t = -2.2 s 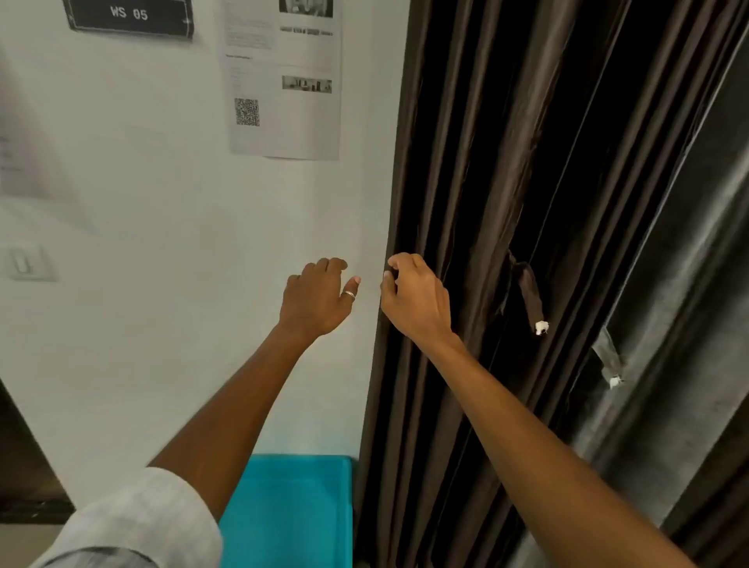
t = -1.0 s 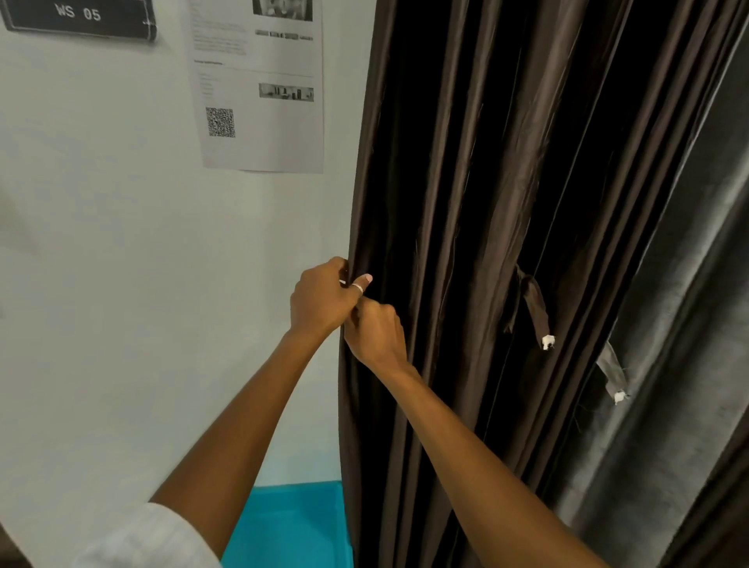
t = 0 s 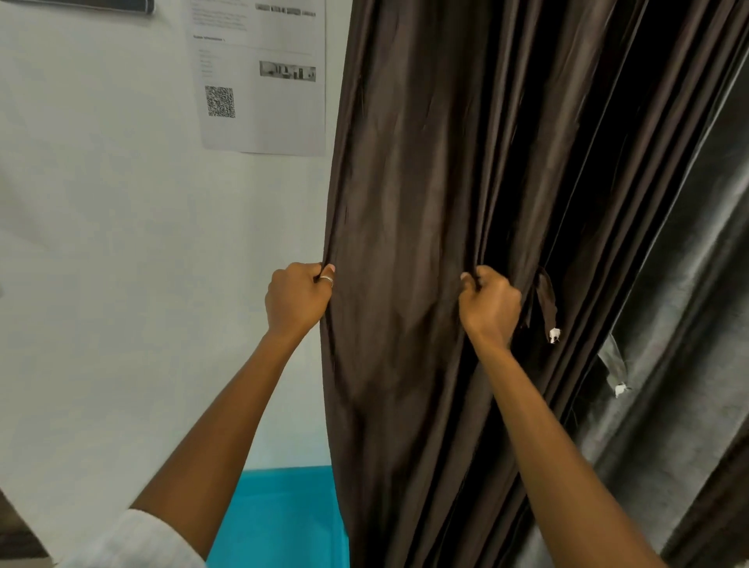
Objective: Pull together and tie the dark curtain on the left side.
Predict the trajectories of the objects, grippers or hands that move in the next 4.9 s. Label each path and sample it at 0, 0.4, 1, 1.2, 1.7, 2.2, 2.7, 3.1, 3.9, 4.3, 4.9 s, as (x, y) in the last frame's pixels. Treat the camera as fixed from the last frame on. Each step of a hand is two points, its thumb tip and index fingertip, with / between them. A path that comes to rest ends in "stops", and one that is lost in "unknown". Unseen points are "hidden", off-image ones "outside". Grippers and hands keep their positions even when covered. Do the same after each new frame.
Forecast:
dark brown curtain with tie straps: (421, 287) (435, 284) (439, 284) (436, 285) (436, 287) (431, 284) (444, 286) (448, 286) (444, 285) (431, 283) (425, 277)
left hand: (329, 263)/(321, 294) (374, 276)/(366, 309) (393, 266)/(370, 306) (374, 267)/(371, 301) (363, 267)/(358, 303) (337, 263)/(335, 299) (383, 272)/(381, 308) (400, 273)/(387, 307) (366, 273)/(361, 304) (405, 285)/(399, 317) (419, 304)/(415, 325)
right hand: (471, 275)/(470, 292) (398, 292)/(396, 291) (376, 300)/(375, 308) (372, 303)/(368, 308) (418, 280)/(450, 263) (474, 290)/(475, 292) (389, 298)/(388, 281) (388, 296)/(377, 298) (512, 279)/(511, 289) (450, 305)/(445, 300) (401, 270)/(428, 272)

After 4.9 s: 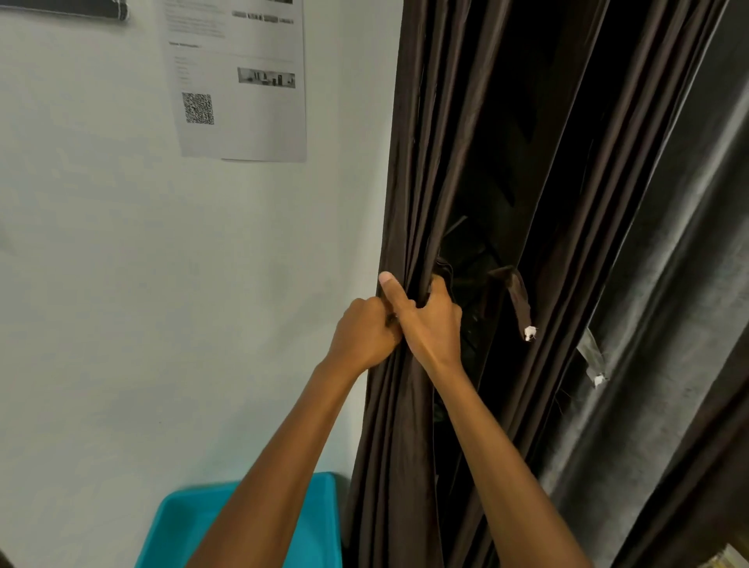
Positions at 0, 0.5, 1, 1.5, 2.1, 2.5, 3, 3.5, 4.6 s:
dark brown curtain with tie straps: (410, 281) (414, 285) (435, 282) (444, 281) (440, 279) (433, 273) (426, 274) (418, 271) (408, 272)
left hand: (404, 308)/(401, 328) (389, 273)/(372, 259) (417, 275)/(398, 251) (431, 284)/(425, 274) (438, 270)/(427, 254) (454, 259)/(429, 271) (419, 262)/(422, 275) (413, 262)/(402, 273) (394, 259)/(384, 277)
right hand: (385, 275)/(412, 276) (429, 288)/(417, 293) (459, 294)/(444, 288) (462, 301)/(446, 299) (455, 309)/(472, 280) (402, 326)/(439, 275) (453, 282)/(456, 256) (446, 274)/(435, 271) (444, 275)/(432, 258)

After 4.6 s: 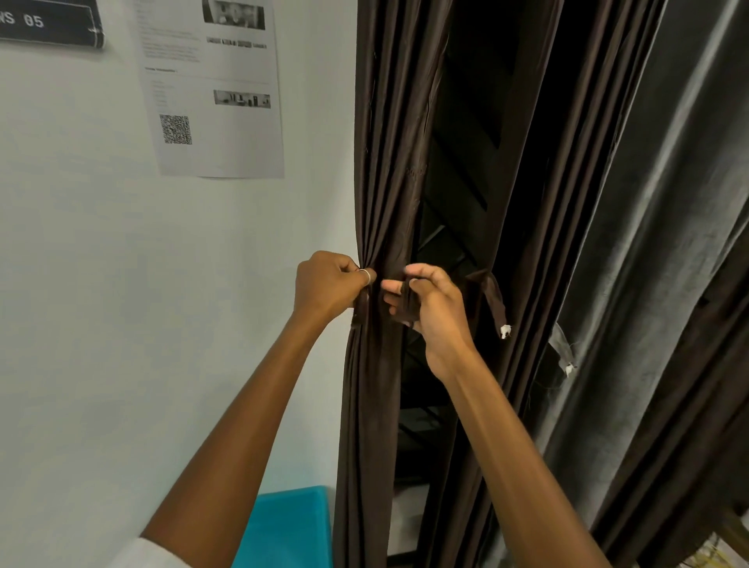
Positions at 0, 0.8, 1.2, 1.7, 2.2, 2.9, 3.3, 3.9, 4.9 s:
left hand: (369, 269)/(359, 287) (380, 252)/(375, 289) (401, 277)/(404, 279) (389, 281)/(391, 281) (373, 276)/(381, 283) (376, 280)/(378, 277) (376, 277)/(379, 276) (379, 274)/(381, 274) (374, 287)/(368, 274)
right hand: (415, 283)/(404, 267) (382, 307)/(389, 268) (371, 311)/(419, 275) (405, 303)/(414, 276) (397, 268)/(399, 261) (384, 271)/(391, 266) (371, 309)/(377, 303) (382, 301)/(383, 290) (414, 292)/(412, 286)

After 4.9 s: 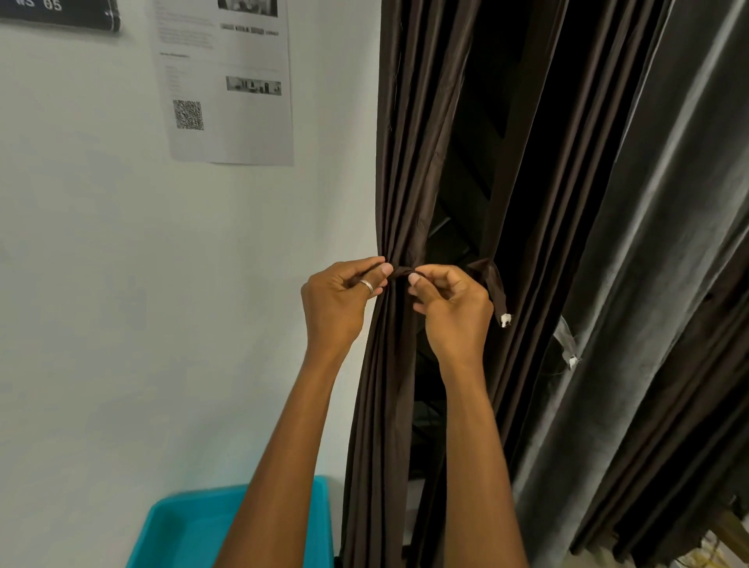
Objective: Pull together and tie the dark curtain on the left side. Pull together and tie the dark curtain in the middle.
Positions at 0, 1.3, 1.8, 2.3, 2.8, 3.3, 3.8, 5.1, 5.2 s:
dark brown curtain with tie straps: (399, 275) (400, 255) stops
dark brown curtain with white-tipped straps: (531, 272) (531, 272) (531, 272) (531, 272) (519, 271) (570, 270) (566, 268) (550, 272) (548, 272)
left hand: (382, 269)/(376, 256) (398, 285)/(376, 269) (425, 324)/(421, 318) (438, 310)/(443, 304) (458, 287)/(461, 283) (523, 271)/(498, 266) (498, 268)/(486, 266) stops
right hand: (421, 274)/(419, 269) (458, 294)/(454, 289) (458, 335)/(453, 330) (509, 219)/(522, 209) (483, 258)/(481, 259) (506, 293)/(500, 280) (524, 288)/(520, 274) (522, 272)/(537, 267) (516, 265)/(534, 256)

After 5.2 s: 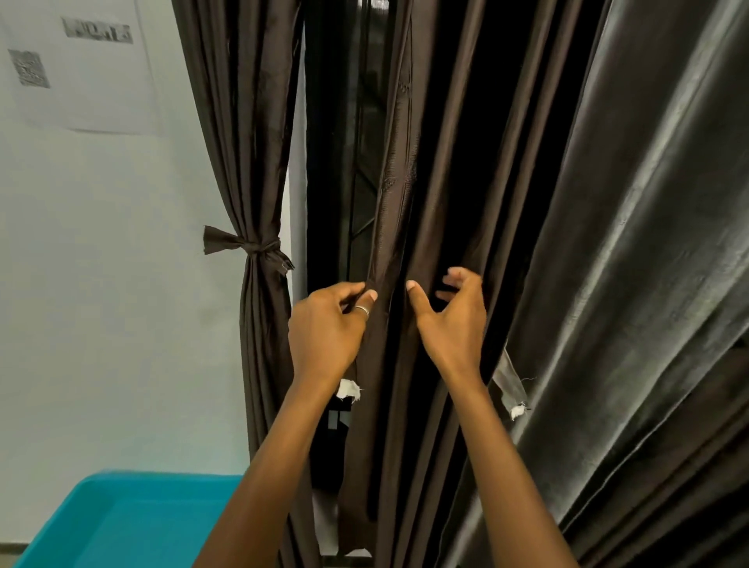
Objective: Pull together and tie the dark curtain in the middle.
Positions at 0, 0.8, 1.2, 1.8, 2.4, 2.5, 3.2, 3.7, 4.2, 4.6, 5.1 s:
dark brown curtain with white-tipped straps: (435, 299) (439, 302) (442, 306) (433, 311) (450, 318) (449, 317) (448, 314) (449, 310) (455, 309) (463, 318) (457, 317)
left hand: (370, 289)/(361, 278) (386, 299)/(382, 283) (384, 284)/(379, 299) (373, 285)/(365, 302) (406, 299)/(402, 309) (407, 302)/(407, 309) (405, 287)/(397, 310) (386, 284)/(378, 305) (372, 278)/(362, 302) (429, 297)/(418, 319) (435, 294)/(415, 316)
right hand: (411, 281)/(449, 270) (377, 314)/(377, 295) (370, 322)/(368, 302) (465, 299)/(481, 290) (425, 326)/(429, 308) (410, 323)/(412, 304) (412, 332)/(410, 312) (507, 307)/(534, 297) (542, 305)/(550, 305) (442, 328)/(444, 317) (419, 332)/(411, 331)

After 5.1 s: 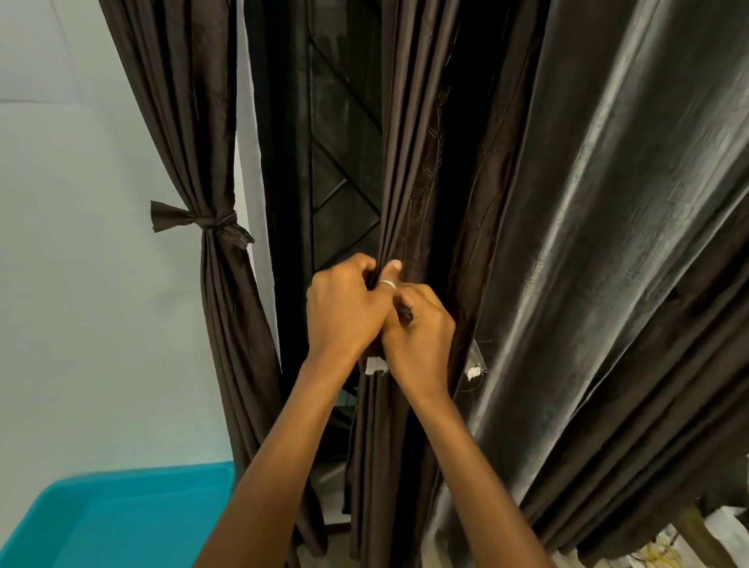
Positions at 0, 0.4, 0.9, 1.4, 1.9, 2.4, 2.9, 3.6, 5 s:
dark brown curtain with white-tipped straps: (421, 281) (431, 279) (437, 282) (402, 279) (406, 278) (400, 273) (396, 267) (386, 268) (381, 262)
left hand: (397, 258)/(379, 282) (369, 255)/(360, 285) (371, 255)/(364, 283) (381, 266)/(378, 289) (395, 268)/(382, 286) (361, 272)/(336, 300) (363, 254)/(359, 279) (386, 265)/(389, 276) (372, 257)/(345, 283)
right hand: (384, 298)/(376, 297) (482, 282)/(521, 265) (497, 291)/(506, 295) (384, 305)/(388, 265) (370, 313)/(363, 294) (430, 248)/(425, 223) (419, 253)/(429, 256) (363, 298)/(380, 266) (425, 257)/(416, 247)

